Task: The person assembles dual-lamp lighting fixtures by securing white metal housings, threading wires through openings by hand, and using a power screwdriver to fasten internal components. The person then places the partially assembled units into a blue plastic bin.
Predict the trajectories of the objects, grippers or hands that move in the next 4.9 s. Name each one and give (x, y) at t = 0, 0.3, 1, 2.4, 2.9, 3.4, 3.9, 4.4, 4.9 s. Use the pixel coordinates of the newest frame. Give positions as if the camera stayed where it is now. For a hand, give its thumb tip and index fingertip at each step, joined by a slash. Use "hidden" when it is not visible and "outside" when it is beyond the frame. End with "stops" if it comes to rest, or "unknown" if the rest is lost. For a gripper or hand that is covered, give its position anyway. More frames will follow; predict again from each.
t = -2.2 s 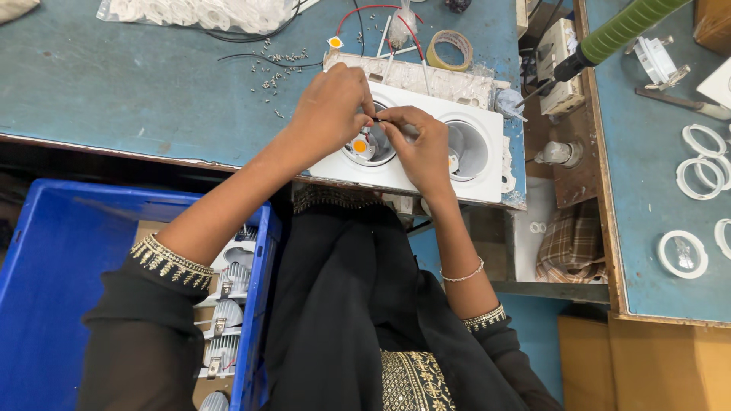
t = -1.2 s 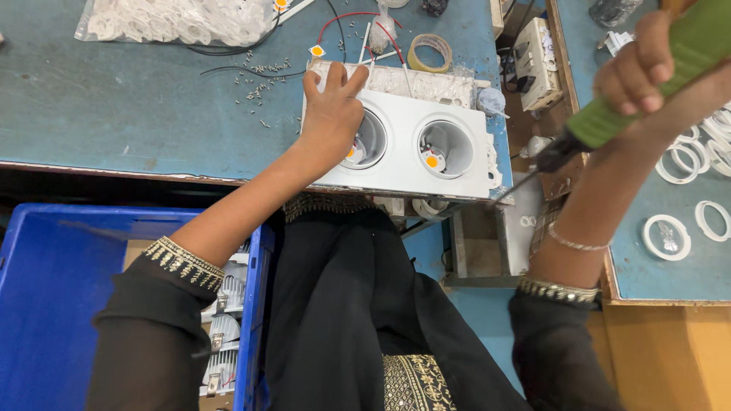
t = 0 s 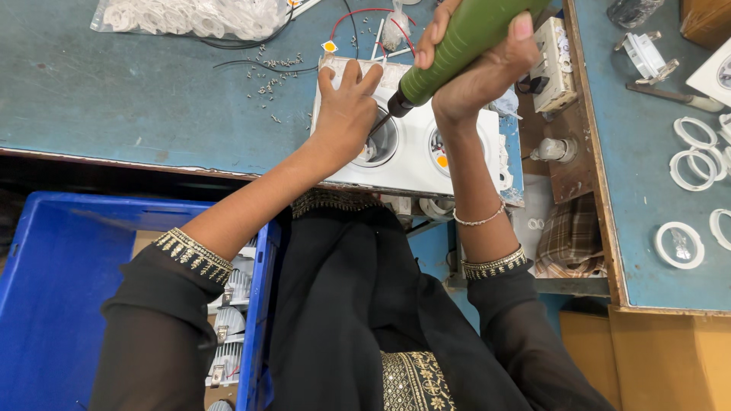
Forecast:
green electric screwdriver: (468, 40) (472, 33) (441, 32) (458, 34) (452, 36) (444, 36) (417, 29) (415, 34) (443, 33)
left hand: (358, 123)/(360, 117) (359, 125)/(360, 120) (359, 121)/(361, 116) (347, 136)/(354, 139) (346, 133)/(352, 136) (347, 136)/(340, 144) stops
right hand: (535, 32)/(454, 22) (549, 26)/(462, 15) (519, 2)/(441, 9) outside/(452, 5) (525, 15)/(442, 13) (447, 1)/(431, 5) outside/(401, 13) outside/(399, 7) outside/(429, 6)

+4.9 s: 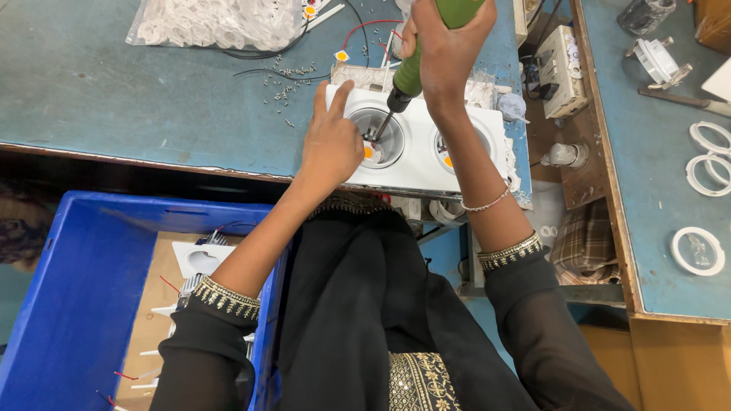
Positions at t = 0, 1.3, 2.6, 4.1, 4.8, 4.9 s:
green electric screwdriver: (434, 34) (422, 33) (422, 30) (450, 36) stops
left hand: (353, 137)/(347, 142) (355, 139)/(352, 142) (348, 141)/(355, 119) stops
right hand: outside/(425, 12) outside outside outside/(433, 10) stops

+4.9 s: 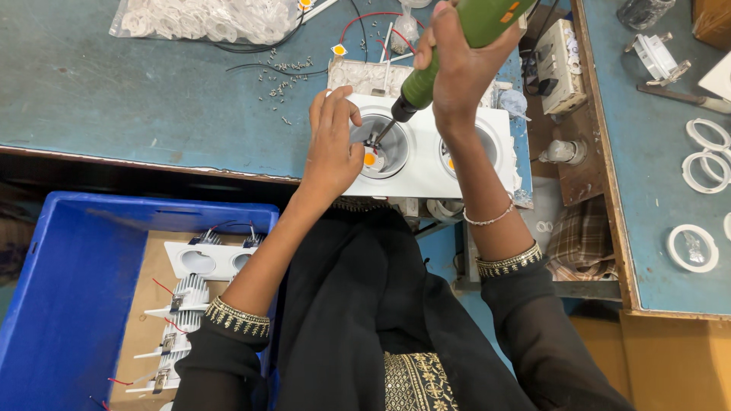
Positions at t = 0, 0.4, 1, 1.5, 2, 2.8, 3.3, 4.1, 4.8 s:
white dual-lamp light fixture: (418, 147) (419, 146) (420, 146) (420, 145) (420, 147) (418, 146) (420, 144) (388, 181) (255, 337)
green electric screwdriver: (459, 40) (467, 37) (463, 37) (464, 36) (446, 37) (664, 123) (585, 111) stops
left hand: (349, 145)/(355, 120) (351, 145)/(355, 120) (350, 144)/(356, 121) (351, 145)/(355, 122) (352, 148)/(353, 105) (364, 152)/(355, 120) (367, 162)/(356, 118) (308, 227)/(244, 208) (233, 351)/(224, 339)
right hand: (441, 3)/(450, 13) (446, 4)/(452, 13) (443, 2)/(446, 18) (444, 1)/(446, 23) (416, 5)/(424, 19) (726, 76)/(685, 97) (502, 155)/(481, 158) (526, 178)/(551, 163) (290, 302)/(286, 279)

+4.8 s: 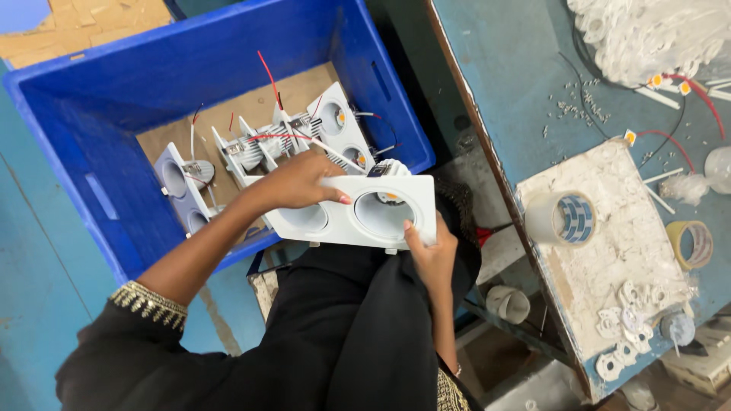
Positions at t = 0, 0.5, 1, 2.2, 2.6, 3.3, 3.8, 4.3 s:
white dual-lamp light fixture: (352, 210) (279, 76) (273, 56) (217, 152) (217, 152) hidden hidden hidden
left hand: (346, 203)/(344, 187) (258, 83)/(255, 71) (275, 42)/(270, 45) (303, 124)/(302, 113) (398, 164)/(404, 153) (599, 367)/(603, 366) outside outside
right hand: (407, 222)/(419, 205) (458, 240)/(447, 233) (448, 252)/(438, 244) outside outside outside outside outside

